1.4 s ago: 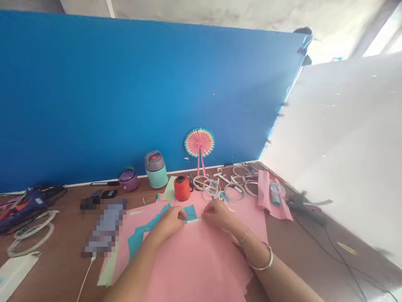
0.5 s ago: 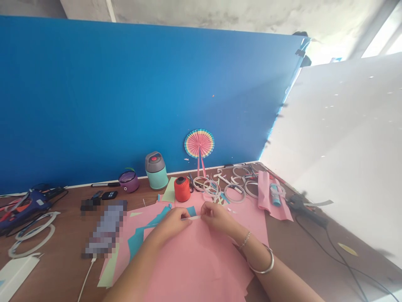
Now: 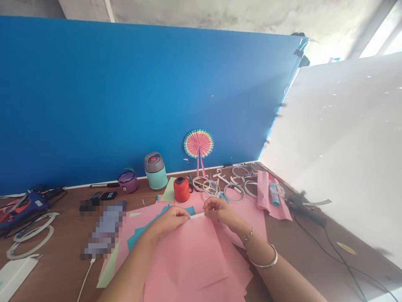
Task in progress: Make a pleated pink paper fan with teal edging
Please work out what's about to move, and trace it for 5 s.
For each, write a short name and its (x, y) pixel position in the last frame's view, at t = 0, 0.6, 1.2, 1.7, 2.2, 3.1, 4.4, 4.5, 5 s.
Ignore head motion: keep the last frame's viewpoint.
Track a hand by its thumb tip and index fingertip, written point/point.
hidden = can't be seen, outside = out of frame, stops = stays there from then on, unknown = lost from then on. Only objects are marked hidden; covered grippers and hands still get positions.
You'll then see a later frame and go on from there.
pink paper sheet: (186, 255) (190, 260) (195, 260) (196, 260) (196, 260) (198, 261) (188, 265) stops
left hand: (189, 221)/(190, 224) (189, 220)/(188, 221) (190, 218)/(192, 222) (190, 218)/(192, 223) (190, 217)/(192, 223) (192, 217)/(194, 222) (183, 228)/(189, 231) (183, 229)/(189, 234) (179, 235)/(189, 237)
right hand: (206, 214)/(205, 211) (200, 214)/(196, 218) (200, 215)/(194, 219) (200, 215)/(194, 219) (200, 215)/(194, 220) (202, 216)/(196, 219) (232, 190)/(229, 182) (233, 191)/(229, 193) (231, 195)/(230, 198)

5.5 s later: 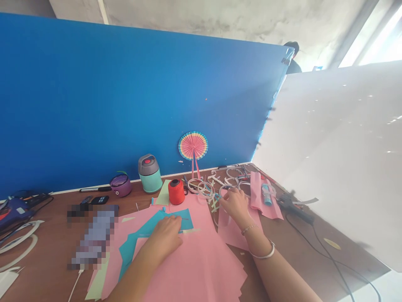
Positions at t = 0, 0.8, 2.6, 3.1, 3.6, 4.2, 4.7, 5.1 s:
long thin teal paper strip: hidden (194, 205) (186, 232) stops
left hand: (174, 239)/(180, 238) (192, 210)/(189, 201) unknown
right hand: (225, 199)/(224, 203) (202, 215)/(198, 219) (195, 229)/(196, 231) (194, 230)/(196, 231) (194, 230)/(196, 230) (196, 231)/(196, 232) (202, 230)/(201, 232) (204, 230)/(203, 229)

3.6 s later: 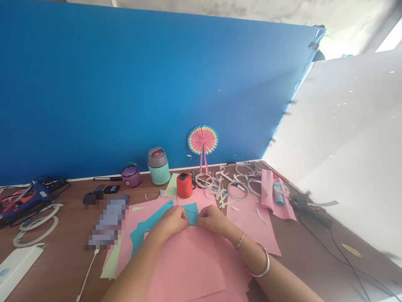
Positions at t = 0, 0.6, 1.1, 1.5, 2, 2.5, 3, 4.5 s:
left hand: (185, 227)/(182, 227) (183, 226)/(182, 225) (183, 225)/(182, 224) (182, 225)/(182, 224) (182, 224)/(183, 225) (181, 225)/(183, 226) (182, 225)/(182, 225) (202, 217)/(204, 219)
right hand: (202, 224)/(204, 224) (203, 225)/(203, 226) (209, 225)/(208, 226) (211, 225)/(210, 224) (211, 225)/(212, 224) (212, 223)/(214, 223) (215, 223)/(215, 224) (212, 216)/(208, 219)

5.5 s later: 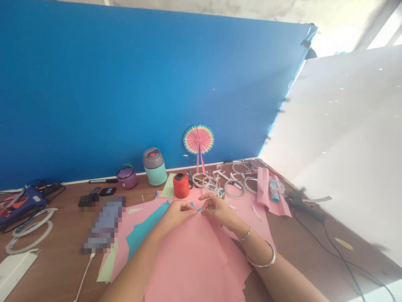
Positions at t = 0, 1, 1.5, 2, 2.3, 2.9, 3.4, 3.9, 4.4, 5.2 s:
pink paper sheet: (187, 253) (186, 254) (185, 247) (188, 245) (188, 244) (186, 256) stops
long thin teal paper strip: (195, 212) (194, 212) (195, 215) (194, 213) (195, 213) (174, 223) stops
short teal paper strip: hidden (210, 212) (215, 210) (220, 207) stops
long pale green paper strip: hidden hidden hidden hidden hidden (223, 191) (222, 176) (167, 214) (168, 222) (171, 227)
left hand: (198, 211)/(195, 214) (188, 215)/(189, 219) (188, 216)/(191, 218) (187, 217)/(191, 223) (185, 224)/(193, 224) (191, 233)/(194, 241) (182, 239)/(192, 228) (154, 209)/(163, 216) (149, 225)/(148, 228) (149, 230)/(150, 233)
right hand: (204, 213)/(201, 201) (217, 213)/(214, 213) unknown

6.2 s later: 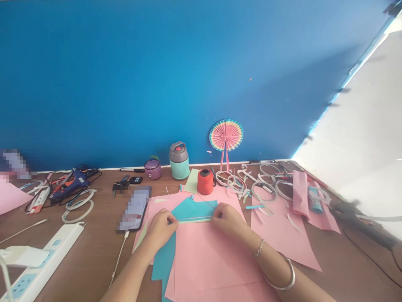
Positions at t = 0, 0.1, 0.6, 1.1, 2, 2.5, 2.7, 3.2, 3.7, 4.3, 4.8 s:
pink paper sheet: (213, 255) (213, 255) (213, 255) (213, 255) (213, 255) (213, 255) (213, 255) (214, 256) (213, 256) (204, 240) (208, 252)
long thin teal paper strip: (198, 218) (198, 218) (198, 218) (198, 218) (198, 218) (198, 218) (198, 218) (199, 217) (201, 218) (198, 209) (202, 211)
long pale green paper strip: (195, 221) (195, 221) (194, 220) (195, 220) (195, 221) (194, 221) (194, 221) (196, 221) (197, 221) (196, 211) (191, 213)
left hand: (173, 223)/(175, 226) (173, 223)/(175, 226) (173, 223)/(175, 226) (173, 223)/(175, 226) (173, 223)/(175, 226) (170, 222)/(173, 220) (170, 217)/(174, 219) (177, 220)/(175, 226) (175, 221)/(175, 223) (177, 212)/(180, 206) (215, 245)/(220, 231)
right hand: (218, 220)/(216, 222) (218, 220)/(216, 222) (218, 221)/(216, 221) (218, 221)/(216, 221) (220, 220)/(218, 222) (218, 219)/(218, 221) (218, 219)/(217, 220) (220, 218)/(218, 220) (226, 217)/(217, 211) (219, 213)/(213, 208) (236, 198)/(228, 192)

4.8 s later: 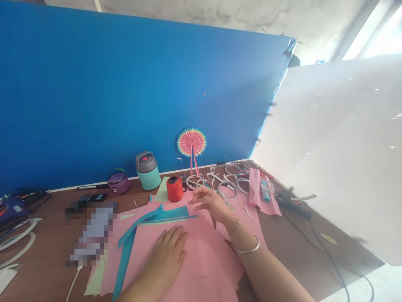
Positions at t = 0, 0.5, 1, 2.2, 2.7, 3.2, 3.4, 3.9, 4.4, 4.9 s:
right hand: (201, 200)/(194, 195) (227, 195)/(224, 197) (191, 211)/(185, 211) (189, 220)/(184, 214) (188, 220)/(184, 215) (191, 219)/(185, 213) (194, 218)/(188, 213) (201, 217)/(194, 214) (202, 217)/(195, 214) (198, 212)/(201, 217)

